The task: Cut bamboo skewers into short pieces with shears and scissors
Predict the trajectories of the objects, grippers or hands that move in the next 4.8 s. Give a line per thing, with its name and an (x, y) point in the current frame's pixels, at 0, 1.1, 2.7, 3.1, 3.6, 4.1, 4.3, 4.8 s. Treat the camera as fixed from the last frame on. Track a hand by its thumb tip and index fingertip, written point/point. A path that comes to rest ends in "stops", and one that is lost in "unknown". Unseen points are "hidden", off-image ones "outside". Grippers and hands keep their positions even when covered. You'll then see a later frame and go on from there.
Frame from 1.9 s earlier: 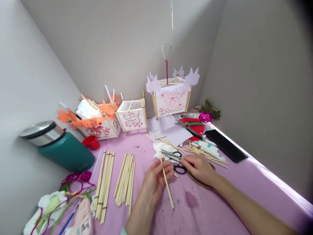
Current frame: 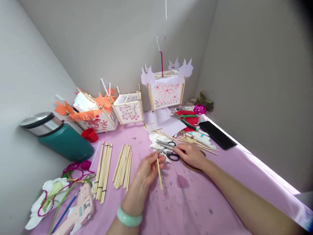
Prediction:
green and black handled shears: (186, 119) (186, 119) (187, 116) (186, 125) (173, 145) (184, 140) (183, 139) (170, 153)
left hand: (158, 155)/(160, 153) (160, 155)/(162, 150) (163, 155)/(160, 154) (156, 148)/(156, 152) (162, 153)/(160, 153) (155, 146)/(160, 148) (159, 149)/(160, 148) (158, 150)/(156, 147)
right hand: (174, 148)/(181, 156) (174, 148)/(180, 156) (184, 123)/(186, 121) (199, 131)/(196, 135) (175, 150)/(170, 145) (186, 147)/(172, 136) (180, 150)/(178, 132) (172, 161)/(169, 144)

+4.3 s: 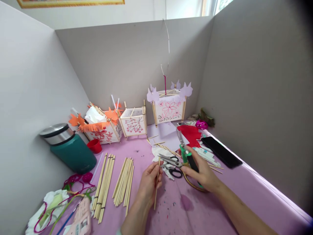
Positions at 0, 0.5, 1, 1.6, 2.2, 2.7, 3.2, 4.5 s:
bamboo skewer: (157, 183) (155, 186) (157, 187) (157, 187) (156, 189) stops
green and black handled shears: (186, 154) (173, 169) (172, 170) (172, 170) (170, 171) stops
left hand: (162, 164)/(163, 162) (161, 164)/(159, 161) (159, 164)/(159, 163) (161, 166)/(158, 165) (161, 167)/(157, 167) (161, 167)/(157, 167) (163, 168)/(160, 167) (161, 168)/(159, 165)
right hand: (183, 165)/(180, 147) (175, 177)/(172, 159) (176, 178)/(170, 161) (177, 179)/(170, 161) (180, 183)/(169, 163) (179, 182)/(169, 163) (178, 183)/(169, 161) (176, 183)/(168, 161)

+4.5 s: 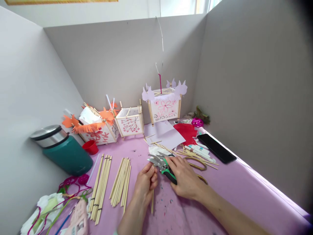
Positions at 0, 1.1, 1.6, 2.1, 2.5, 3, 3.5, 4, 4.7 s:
bamboo skewer: (153, 189) (150, 186) (150, 187) (150, 186) (150, 187) (150, 188) (148, 184) (149, 186) (149, 187)
right hand: (173, 181)/(164, 159) (175, 180)/(165, 159) (178, 180)/(167, 166) (177, 177)/(167, 157) (175, 179)/(165, 159) (176, 179)/(165, 162) (175, 178)/(165, 158) stops

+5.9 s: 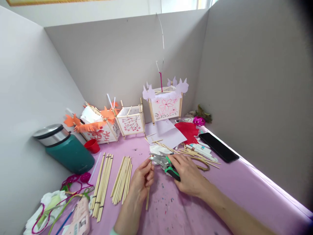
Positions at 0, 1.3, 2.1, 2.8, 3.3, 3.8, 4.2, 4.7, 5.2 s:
bamboo skewer: (149, 184) (151, 186) (150, 186) (148, 183) (149, 183) (149, 184) (149, 184) (146, 178) (145, 175)

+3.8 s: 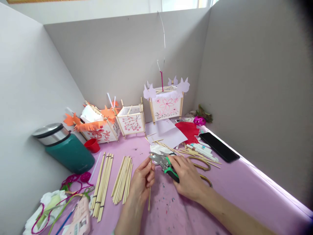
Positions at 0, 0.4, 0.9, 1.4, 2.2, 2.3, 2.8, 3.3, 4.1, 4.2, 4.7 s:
bamboo skewer: (150, 183) (150, 184) (147, 178) (146, 175) (146, 175) (146, 175) (146, 176) (147, 176) stops

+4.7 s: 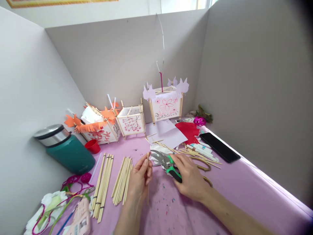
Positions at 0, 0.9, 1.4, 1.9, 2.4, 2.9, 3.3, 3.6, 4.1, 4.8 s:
bamboo skewer: (148, 178) (154, 178) (148, 167) (153, 162) (160, 191) (155, 186) (153, 185) stops
green and black handled shears: (169, 165) (172, 164) (168, 165) (177, 161) (180, 164) (173, 162) (170, 165) stops
left hand: (151, 159)/(151, 154) (147, 158)/(146, 157) (139, 160)/(138, 157) (141, 157)/(140, 156) (170, 178)/(170, 179) (161, 167)/(162, 159) (158, 163)/(158, 159) (158, 165)/(157, 160) (158, 167)/(155, 163) (155, 164)/(154, 157)
right hand: (175, 175)/(168, 156) (170, 177)/(166, 162) (166, 180)/(166, 175) (170, 168)/(169, 164) (180, 175)/(173, 169) (175, 171)/(170, 154) (174, 174)/(169, 156) (176, 177)/(169, 159) (178, 177)/(170, 163) (176, 174)/(170, 157)

